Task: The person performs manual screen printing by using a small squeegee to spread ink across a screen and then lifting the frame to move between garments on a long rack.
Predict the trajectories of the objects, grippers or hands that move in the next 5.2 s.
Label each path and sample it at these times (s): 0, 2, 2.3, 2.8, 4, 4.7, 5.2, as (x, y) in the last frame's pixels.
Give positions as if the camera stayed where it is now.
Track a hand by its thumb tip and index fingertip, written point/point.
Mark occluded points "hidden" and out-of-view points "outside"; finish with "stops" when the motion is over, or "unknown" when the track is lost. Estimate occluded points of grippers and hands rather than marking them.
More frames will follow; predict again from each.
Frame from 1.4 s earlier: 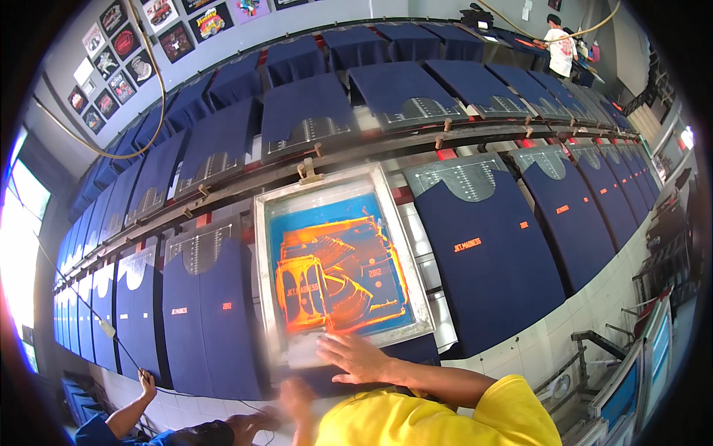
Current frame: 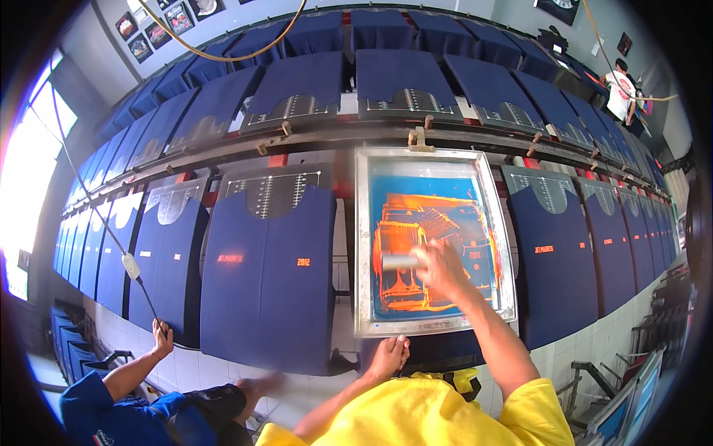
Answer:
small metal-handled squeegee: (403, 261) (403, 315) (401, 254) (405, 315) (401, 338) (402, 339) (407, 340)
left hand: (403, 334)/(407, 347) (388, 325)/(398, 309) (385, 263)/(393, 251) (390, 333)/(401, 317) (355, 287)/(347, 275) (359, 289)/(351, 276) (359, 294)/(346, 280)
right hand: (420, 271)/(414, 255) (422, 314)/(415, 303) (420, 257)/(413, 247) (420, 326)/(417, 309) (510, 282)/(510, 266) (514, 280)/(510, 265) (532, 281)/(521, 261)

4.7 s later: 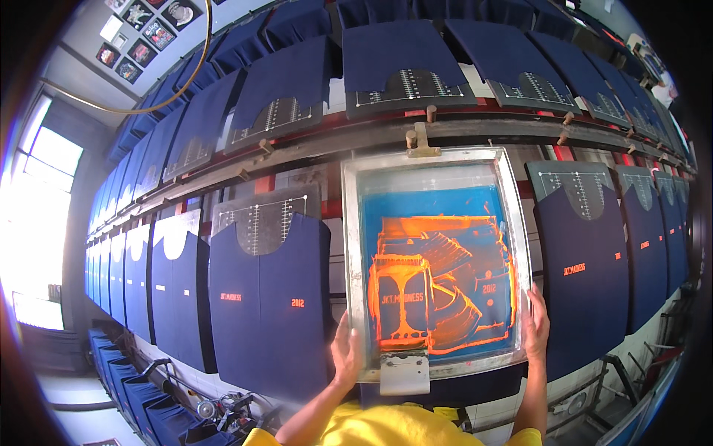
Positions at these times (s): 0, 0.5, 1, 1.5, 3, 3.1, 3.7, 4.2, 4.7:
aluminium screen printing frame with blue mesh: (437, 264) (431, 267) (428, 269) (432, 277) (425, 257) (422, 257) (427, 262) (430, 270) (430, 270)
small metal-handled squeegee: (404, 374) (409, 375) (411, 378) (403, 375) (391, 366) (388, 367) (391, 370) (399, 369) (406, 326)
left hand: (355, 330)/(349, 312) (356, 335)/(345, 314) (353, 343)/(341, 322) (348, 339)/(333, 321) (343, 329)/(337, 316) (341, 330)/(334, 316) (320, 362)/(317, 347) (368, 400)/(377, 395) (402, 372)/(414, 377)
right hand: (533, 317)/(532, 291) (552, 321)/(545, 288) (550, 309)/(538, 281) (543, 300)/(529, 278) (509, 294)/(513, 270) (508, 293)/(513, 270) (515, 295)/(521, 282) (417, 395)/(411, 376) (423, 340)/(419, 328)

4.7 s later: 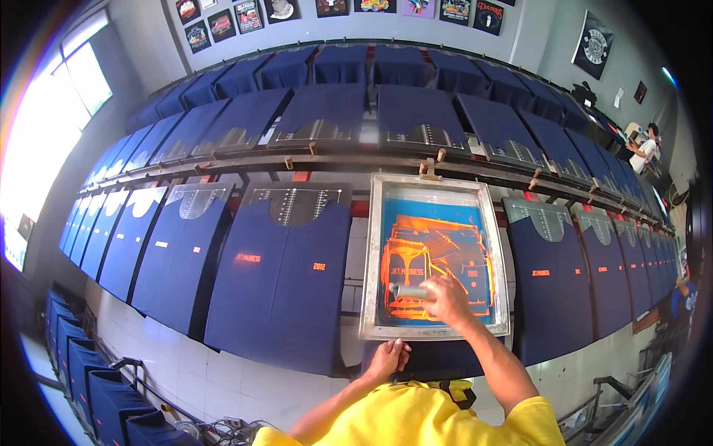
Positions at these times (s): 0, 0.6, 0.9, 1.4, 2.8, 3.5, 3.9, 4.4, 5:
small metal-handled squeegee: (411, 293) (410, 272) (408, 304) (405, 319) (403, 328) (411, 255) (407, 324) (403, 329) (402, 329)
left hand: (400, 339)/(408, 349) (402, 342)/(404, 356) (398, 340)/(402, 351) (391, 330)/(399, 311) (387, 333)/(398, 317) (396, 259)/(405, 246) (393, 337)/(399, 322) (369, 318)/(367, 299) (363, 288)/(357, 282)
right hand: (424, 300)/(423, 287) (420, 283)/(418, 268) (420, 318)/(418, 300) (420, 322)/(415, 310) (418, 326)/(413, 314) (427, 262)/(425, 251) (415, 335)/(415, 319) (457, 314)/(466, 299) (503, 288)/(501, 278)

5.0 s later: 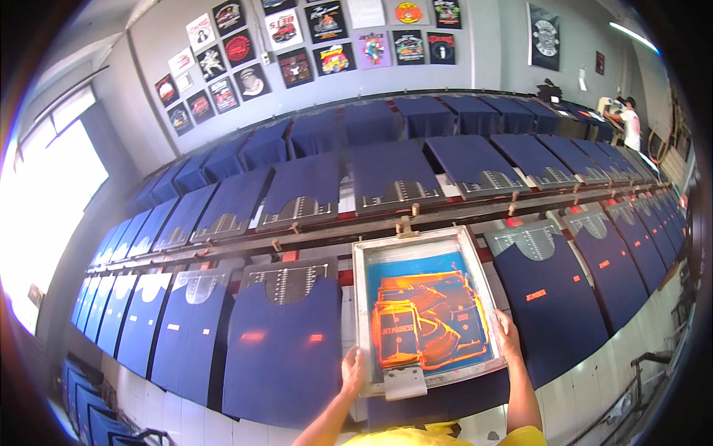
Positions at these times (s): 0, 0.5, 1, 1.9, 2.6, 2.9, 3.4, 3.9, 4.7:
aluminium screen printing frame with blue mesh: (424, 309) (406, 314) (296, 335) (285, 324) stops
small metal-handled squeegee: (404, 381) (394, 392) (275, 401) (256, 384) (253, 383) (259, 384) (255, 358) (261, 306) (259, 377)
left hand: (360, 351)/(355, 346) (345, 358)/(340, 350) (239, 364)/(243, 357) (227, 347)/(234, 345) (221, 348)/(228, 345) (220, 385)/(226, 390) (264, 391)/(275, 401) (264, 393)/(268, 404) (258, 393)/(265, 399)
right hand: (496, 321)/(495, 311) (509, 330)/(498, 317) (379, 363)/(380, 347) (348, 348)/(354, 336) (318, 357)/(332, 341) (266, 404)/(261, 379) (260, 366)/(258, 353) (267, 316)/(268, 306) (266, 388)/(257, 373)

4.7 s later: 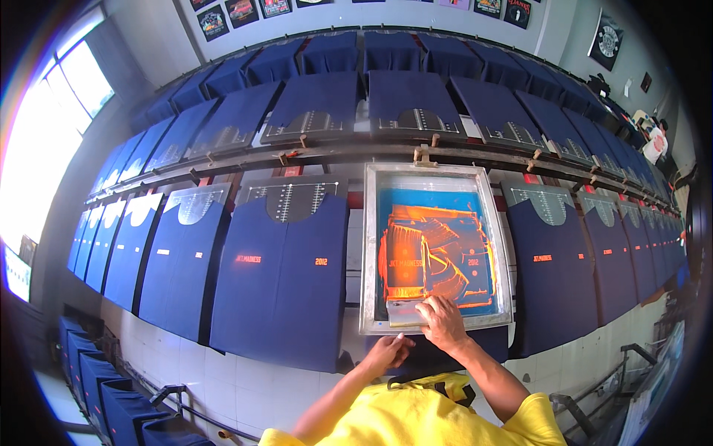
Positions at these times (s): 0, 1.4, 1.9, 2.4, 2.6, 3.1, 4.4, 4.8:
aluminium screen printing frame with blue mesh: (435, 246) (435, 246) (435, 246) (435, 246) (435, 246) (435, 246) (395, 252) (300, 261)
small metal-handled squeegee: (408, 313) (405, 247) (405, 293) (407, 255) (408, 302) (410, 321) (361, 341) (264, 336)
left hand: (400, 334)/(405, 339) (386, 252)/(394, 243) (385, 305)/(394, 289) (387, 264)/(396, 252) (391, 311)/(399, 297) (387, 331)/(393, 319) (317, 297)/(313, 286) (234, 295)/(236, 285)
right hand: (423, 325)/(420, 309) (420, 258)/(418, 247) (422, 297)/(418, 287) (425, 263)/(421, 253) (427, 307)/(422, 296) (415, 338)/(424, 315) (501, 291)/(488, 275) (393, 299)/(392, 284)

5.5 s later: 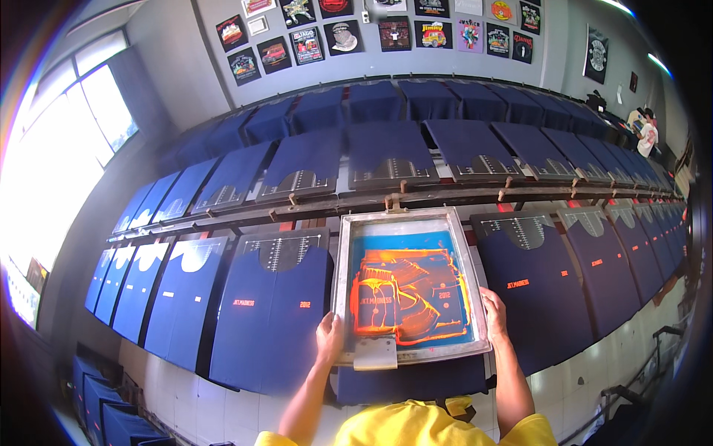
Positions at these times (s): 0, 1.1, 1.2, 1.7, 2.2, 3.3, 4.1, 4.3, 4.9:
small metal-handled squeegee: (375, 352) (376, 355) (377, 354) (381, 340) (375, 276) (378, 333) (375, 311) (375, 288) (375, 292)
left hand: (337, 318)/(334, 315) (330, 339)/(330, 332) (331, 356)/(333, 356) (378, 365)/(392, 372) (380, 368)/(385, 381) (364, 343)/(369, 330) (363, 322)/(366, 310) (359, 299)/(363, 289) (360, 299)/(365, 288)
right hand: (485, 299)/(480, 290) (412, 347)/(417, 326) (392, 370)/(394, 344) (392, 350)/(389, 335) (387, 285)/(386, 273) (398, 335)/(391, 327) (392, 315)/(389, 308) (388, 296)/(389, 288) (392, 298)/(389, 290)

